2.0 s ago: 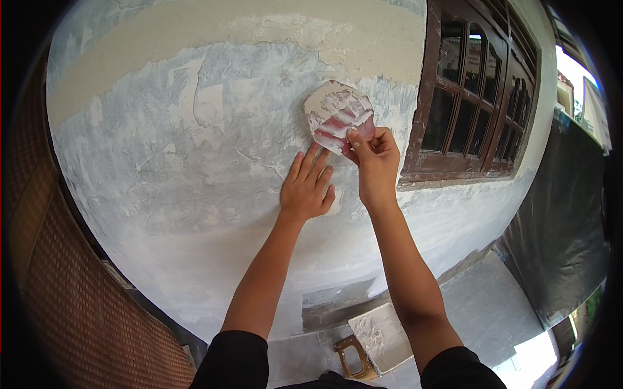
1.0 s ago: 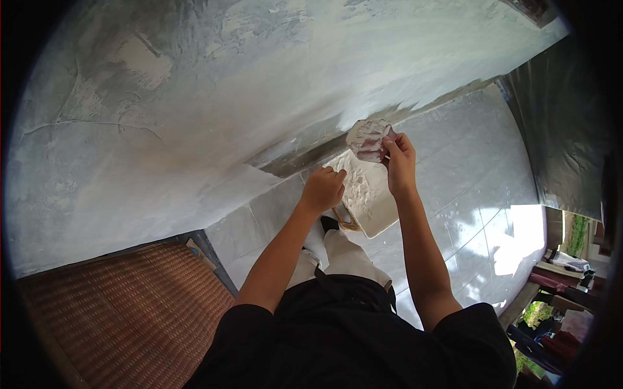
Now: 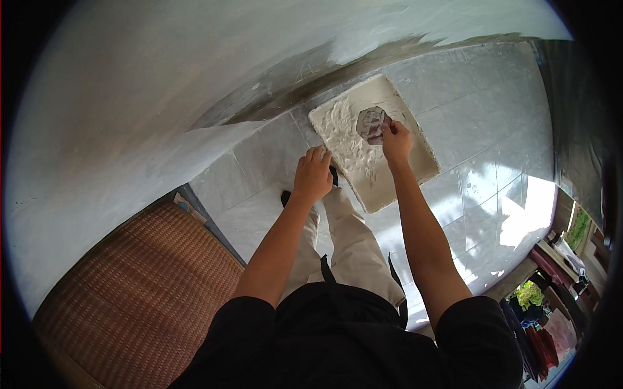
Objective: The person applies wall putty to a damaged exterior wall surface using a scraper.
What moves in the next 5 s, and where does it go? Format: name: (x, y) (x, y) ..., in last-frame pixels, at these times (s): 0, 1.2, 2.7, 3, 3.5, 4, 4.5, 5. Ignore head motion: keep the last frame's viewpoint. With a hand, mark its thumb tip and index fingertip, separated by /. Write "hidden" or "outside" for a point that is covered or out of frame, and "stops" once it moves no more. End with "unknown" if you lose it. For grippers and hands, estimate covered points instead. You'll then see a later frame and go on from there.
putty-covered pink scraper: (374, 125) (362, 111) outside hidden hidden hidden hidden hidden
left hand: (326, 172)/(328, 155) (328, 162)/(328, 141) (291, 82)/(299, 29) unknown
right hand: (383, 126)/(384, 126) (371, 106)/(375, 109) (452, 30)/(464, 15) unknown

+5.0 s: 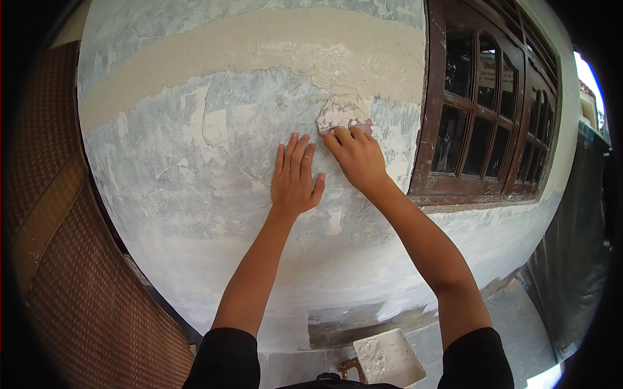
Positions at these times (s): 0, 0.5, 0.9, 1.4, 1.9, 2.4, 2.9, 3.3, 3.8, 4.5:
putty-covered pink scraper: (345, 116) (393, 67) (379, 64) (391, 62) (386, 71) (398, 75) (380, 86) (359, 75) (361, 37) (359, 42)
left hand: (321, 173)/(312, 145) (321, 175)/(315, 154) (320, 176)/(316, 158) (320, 177)/(315, 159) stops
right hand: (336, 148)/(331, 138) (412, 76)/(415, 69) (394, 62)/(393, 57) (407, 65)/(407, 58) (403, 70)/(401, 65) (410, 70)/(407, 64) (400, 79)/(396, 73) (372, 61)/(367, 55) (366, 26)/(360, 21) (360, 30)/(353, 25)

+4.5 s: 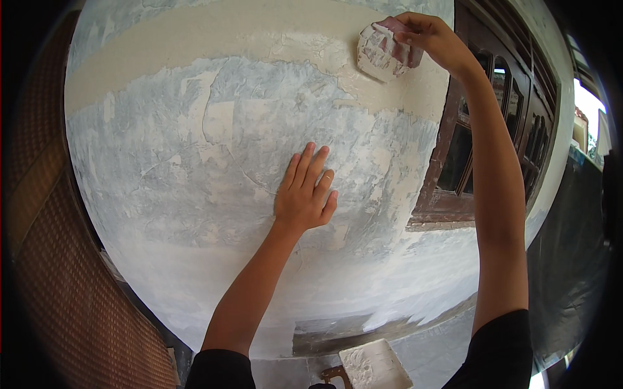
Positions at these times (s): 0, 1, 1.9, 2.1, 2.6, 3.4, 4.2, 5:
putty-covered pink scraper: (388, 50) (389, 49) (393, 66) (417, 80) (412, 85) (375, 55) (360, 30) (316, 66)
right hand: (393, 38)/(385, 32) (396, 39)/(388, 29) (407, 49)/(399, 41) (429, 74)/(423, 65) (428, 85)/(427, 79) (392, 51)/(393, 42) (361, 14)/(353, 12) (338, 79)/(342, 71)

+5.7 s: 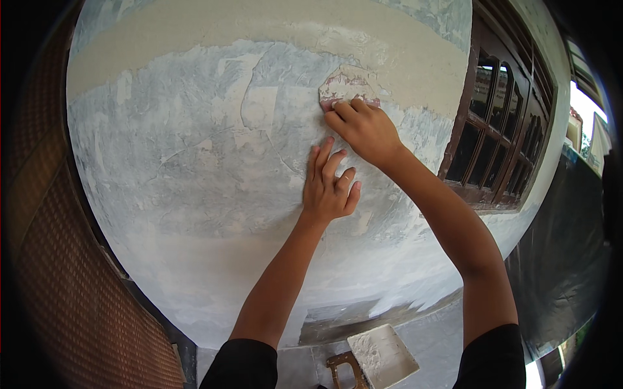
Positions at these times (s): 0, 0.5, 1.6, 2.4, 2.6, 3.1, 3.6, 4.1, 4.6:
putty-covered pink scraper: (349, 89) (354, 91) (357, 103) (398, 242) (404, 274) (388, 337) (381, 350) (376, 342) (374, 341)
left hand: (357, 181)/(350, 169) (357, 181)/(350, 169) (354, 180)/(345, 166) (365, 290)/(367, 281) (374, 314)/(377, 307) (359, 356)/(362, 348) (348, 370)/(350, 359) (353, 364)/(353, 354) (353, 364)/(353, 353)
right hand: (336, 123)/(332, 114) (356, 129)/(355, 119) (364, 114)/(365, 131) (411, 247)/(407, 253) (415, 278)/(411, 282) (393, 337)/(394, 340) (387, 348)/(389, 351) (381, 341)/(383, 343) (377, 339)/(379, 340)

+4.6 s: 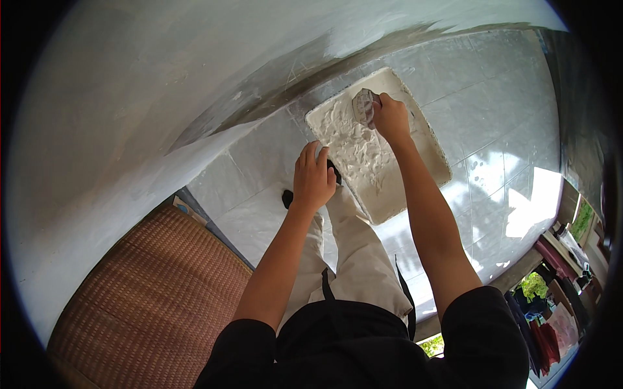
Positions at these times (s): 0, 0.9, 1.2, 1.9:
putty-covered pink scraper: (366, 108) (365, 125) (377, 125) (426, 52)
left hand: (329, 170)/(326, 148) (321, 181)/(317, 160) (319, 179)/(315, 158) (283, 158)/(277, 128)
right hand: (372, 103)/(377, 104) (373, 117)/(374, 123) (387, 124)/(384, 126) (467, 91)/(461, 78)

